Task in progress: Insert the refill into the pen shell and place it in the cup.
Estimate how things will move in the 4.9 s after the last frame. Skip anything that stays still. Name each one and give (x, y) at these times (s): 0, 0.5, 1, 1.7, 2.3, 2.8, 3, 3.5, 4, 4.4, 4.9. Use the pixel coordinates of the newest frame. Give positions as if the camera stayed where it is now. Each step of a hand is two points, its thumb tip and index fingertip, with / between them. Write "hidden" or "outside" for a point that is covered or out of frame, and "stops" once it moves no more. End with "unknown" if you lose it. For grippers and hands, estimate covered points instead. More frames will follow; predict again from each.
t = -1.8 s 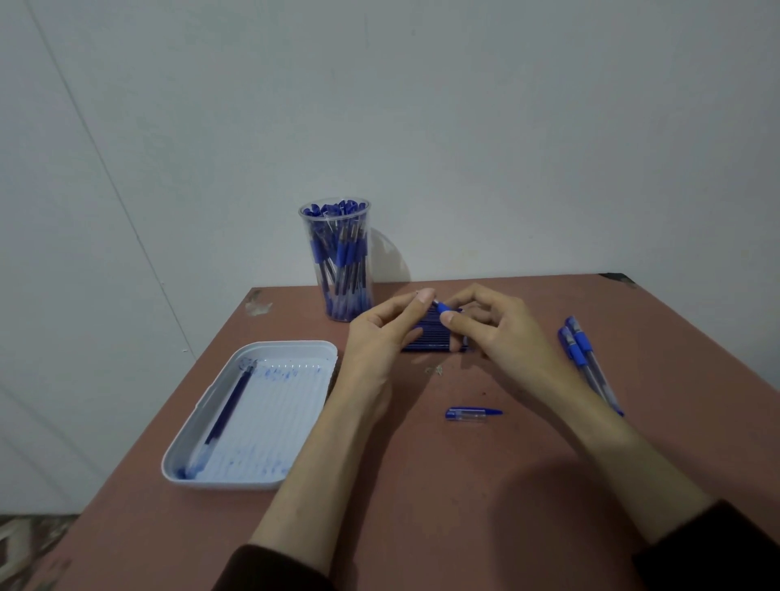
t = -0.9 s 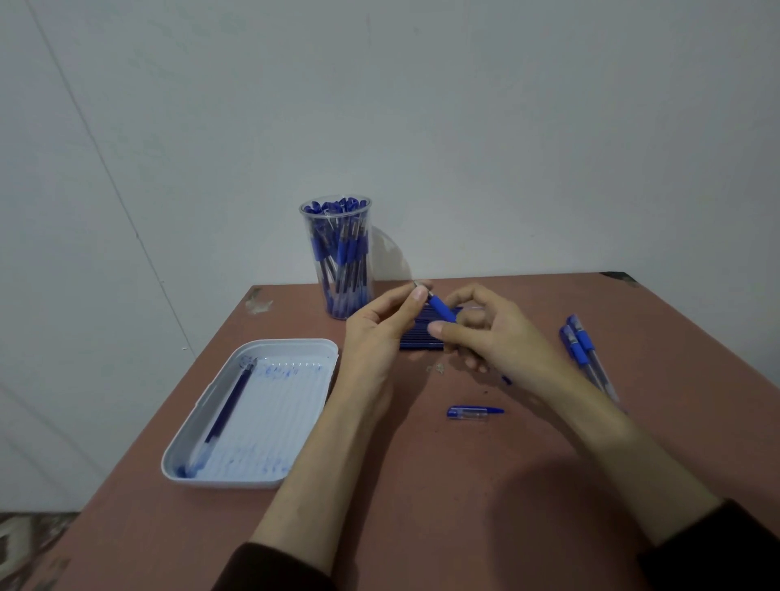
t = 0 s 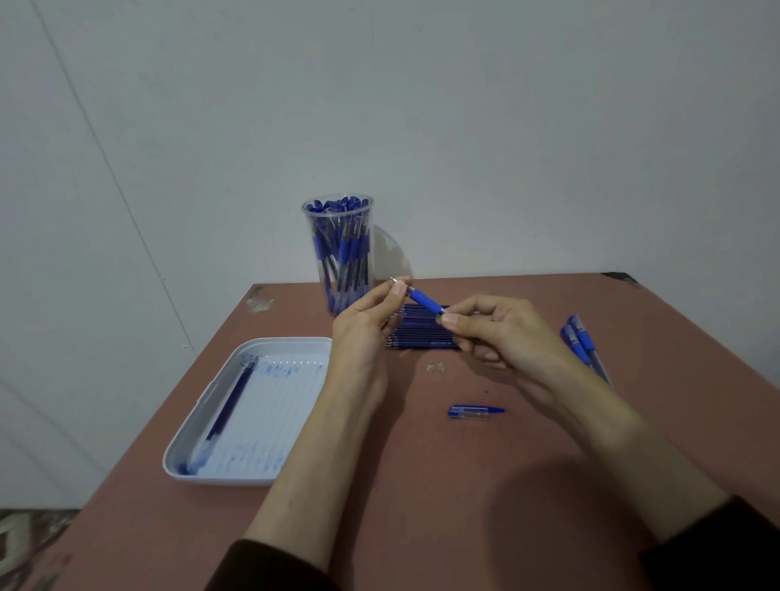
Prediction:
blue gel pen with clear barrel: (448, 318) (496, 299) (491, 299) (483, 323) (485, 328) (420, 294) (298, 151) (343, 244) (348, 253) hidden hidden
clear pen cap with blue clip: (473, 411) (485, 409) (404, 311) (421, 325) (430, 330) (373, 269) (245, 107) (331, 194) hidden hidden hidden
silver cone pen tip: (401, 284) (464, 250) (440, 284) hidden hidden hidden hidden hidden hidden hidden hidden
left hand: (411, 283)/(418, 278) (484, 413)/(483, 392) (413, 320)/(415, 302) (425, 333)/(433, 313) (431, 337)/(438, 315) (404, 281)/(378, 251) (280, 136)/(226, 77) (323, 199)/(326, 181) (347, 181)/(337, 224) (449, 269)/(455, 268) (440, 322)/(451, 303)
right hand: (438, 319)/(437, 323) (484, 293)/(482, 297) (483, 305)/(468, 293) (464, 326)/(454, 322) (462, 326)/(454, 327) (447, 305)/(438, 285) (437, 314)/(433, 295) (424, 333)/(422, 310) (458, 312)/(452, 299) (573, 311)/(568, 301) (586, 318)/(609, 340)

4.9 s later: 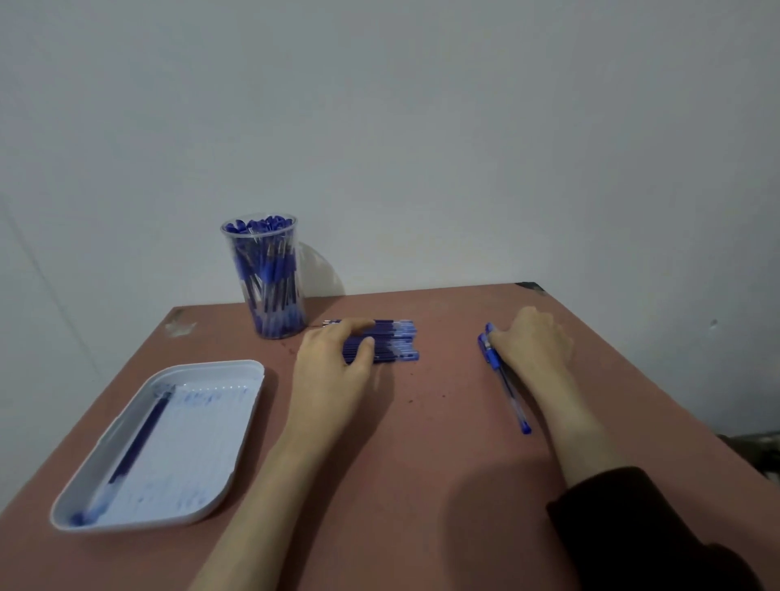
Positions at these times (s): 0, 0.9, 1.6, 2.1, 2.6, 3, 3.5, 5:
blue gel pen with clear barrel: (512, 366) (429, 357) (423, 338) (385, 359) (397, 347) (395, 354) (403, 341) (401, 340)
clear pen cap with blue clip: (492, 331) (375, 354) (392, 413) stops
silver cone pen tip: hidden hidden (377, 317) (353, 309) (367, 302) (353, 315) (358, 329) (364, 392)
left hand: (363, 337)/(374, 319) (362, 346)/(371, 347) (392, 380)/(392, 380) (359, 313)/(379, 310) (353, 314)/(345, 292) (356, 322)/(345, 295) (354, 320)/(359, 315) (364, 330)/(369, 323)
right hand: (498, 325)/(516, 344) (365, 351)/(364, 348) (391, 329)/(381, 325) (369, 325)/(350, 342) (376, 316)/(369, 319) (367, 329)/(363, 328) (368, 338)/(365, 329) (370, 335)/(365, 324)

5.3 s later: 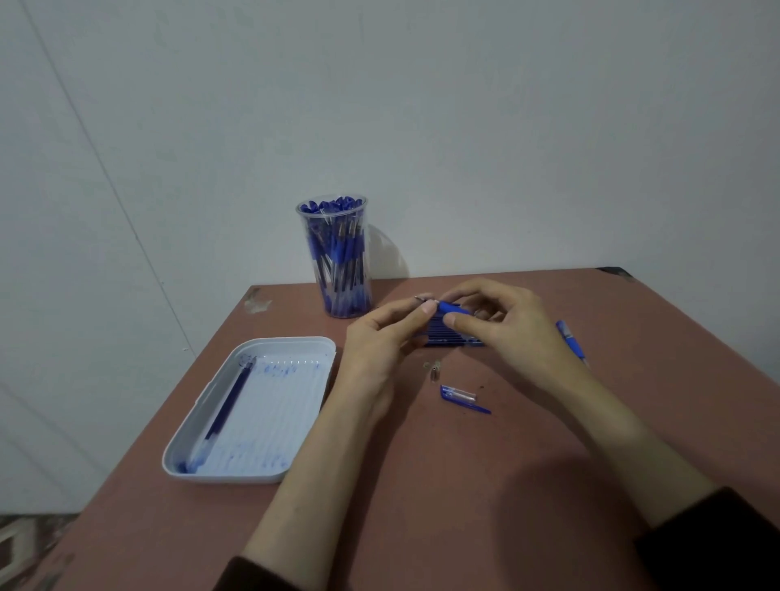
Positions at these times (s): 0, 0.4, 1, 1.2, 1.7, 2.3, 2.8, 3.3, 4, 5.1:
blue gel pen with clear barrel: (480, 320) (509, 315) (500, 328) (494, 344) (489, 343) (487, 344) (498, 322) (486, 324) (488, 326) (495, 310)
blue ink refill: (427, 300) (401, 292) (426, 310) (414, 347) (414, 347) (414, 347) hidden hidden hidden hidden
blue ink refill: (230, 403) (230, 403) (230, 403) (230, 403) (229, 404) (228, 404) (375, 303) (377, 295) (385, 294) (493, 301)
left hand: (434, 308)/(440, 301) (358, 281)/(357, 275) (384, 292)/(376, 273) (338, 292)/(342, 261) (261, 345)/(271, 342) (236, 377)/(219, 378) (371, 292)/(351, 270) (373, 294)/(364, 284) (379, 289)/(372, 281) (440, 380)/(453, 360)
right hand: (445, 316)/(440, 306) (479, 319)/(471, 309) (453, 316)/(447, 315) (446, 342)/(438, 339) (435, 342)/(450, 341) (443, 339)/(451, 344) (448, 315)/(464, 319) (449, 315)/(446, 323) (448, 317)/(439, 315) (472, 276)/(457, 274)

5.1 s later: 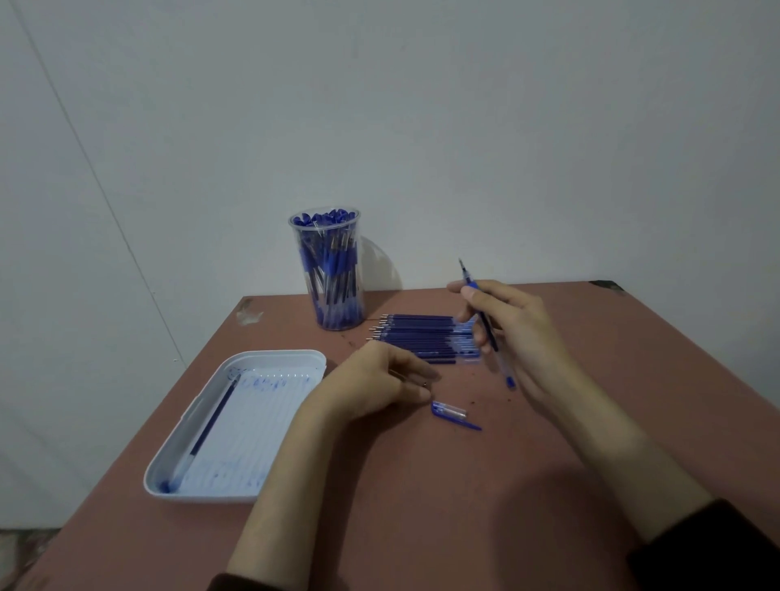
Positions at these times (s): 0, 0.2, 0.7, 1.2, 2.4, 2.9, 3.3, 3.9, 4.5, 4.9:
blue gel pen with clear barrel: (486, 325) (484, 328) (472, 334) (471, 338) (459, 347) (477, 344) (486, 330) (482, 327) (477, 336) (474, 329)
clear pen cap with blue clip: (453, 414) (453, 414) (453, 414) (453, 414) (453, 414) (453, 414) (437, 372) (409, 334) (415, 338) (414, 319)
silver cone pen tip: (430, 391) (431, 386) (403, 305) (420, 315) (418, 306) (440, 293) (449, 292) (431, 330) hidden hidden
left hand: (431, 395)/(445, 375) (433, 384)/(442, 379) (403, 308)/(406, 298) (423, 319)/(418, 294) (430, 305)/(413, 279) (443, 343)/(436, 315) (454, 379)/(449, 369) (427, 340)/(427, 323) (437, 345)/(425, 337) (430, 327)/(423, 314)
right hand: (463, 291)/(448, 289) (458, 296)/(443, 296) (435, 325)/(425, 324) (430, 331)/(421, 331) (431, 312)/(421, 334) (450, 304)/(442, 321) (460, 306)/(456, 312) (457, 334)/(441, 328) (446, 340)/(442, 337) (440, 326)/(436, 323)

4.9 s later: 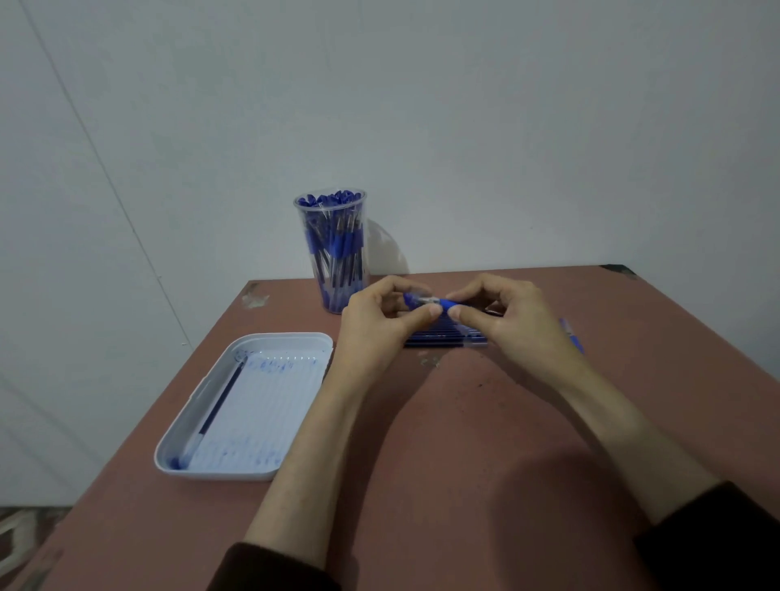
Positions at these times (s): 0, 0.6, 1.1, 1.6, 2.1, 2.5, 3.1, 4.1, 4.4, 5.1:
blue gel pen with clear barrel: (483, 311) (280, 130) (334, 236) hidden hidden hidden hidden hidden hidden hidden
clear pen cap with blue clip: (422, 301) (249, 85) (322, 187) hidden hidden hidden hidden hidden hidden hidden
blue gel pen with clear barrel: (581, 351) (581, 351) (581, 351) (560, 343) (540, 335) (524, 329) (510, 327) (526, 320) (480, 331) (472, 329)
clear pen cap with blue clip: (567, 328) (567, 328) (567, 328) (566, 324) (565, 321) (470, 312) (454, 311) (485, 396) stops
silver cone pen tip: hidden hidden hidden hidden hidden hidden hidden (473, 286) (438, 285) (432, 289)
left hand: (438, 308)/(430, 296) (257, 95)/(250, 71) (317, 189)/(322, 177) (325, 186)/(336, 176) (438, 321)/(451, 308) (435, 310)/(449, 298) (446, 302)/(455, 296) (479, 372)/(476, 368) (433, 293)/(452, 290) (434, 284)/(426, 272)
right hand: (448, 307)/(444, 304) (424, 328)/(417, 296) (423, 330)/(417, 302) (482, 301)/(475, 285) (568, 322)/(573, 323) (469, 317)/(450, 302) (448, 310)/(435, 305) (486, 308)/(481, 299) (454, 300)/(438, 315) (439, 300)/(431, 306)

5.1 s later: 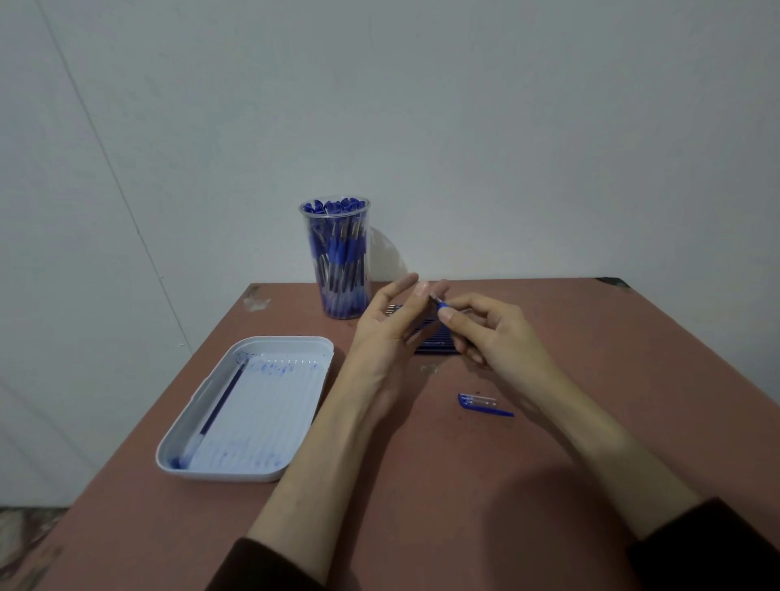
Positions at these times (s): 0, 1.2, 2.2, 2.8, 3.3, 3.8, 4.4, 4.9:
blue gel pen with clear barrel: (473, 338) (518, 320) (496, 331) (542, 320) (509, 327) (494, 345) (485, 341) (479, 347)
silver cone pen tip: (433, 297) (451, 363) (456, 380) (456, 380) (456, 380) (456, 380) (456, 380) hidden
blue ink refill: hidden hidden (440, 315) (406, 290) (427, 310) (419, 351) stops
left hand: (436, 292)/(427, 280) (448, 364)/(457, 340) (440, 313)/(445, 310) (364, 284)/(364, 286) (398, 297)/(396, 293) (377, 301)/(374, 288) (313, 324)/(318, 305) (232, 365)/(212, 370)
right hand: (439, 308)/(432, 314) (478, 303)/(482, 302) (446, 324)/(448, 316) (506, 312)/(503, 309) (453, 316)/(450, 317) (441, 338)/(436, 332) (431, 341)/(431, 331) (432, 337)/(435, 344)

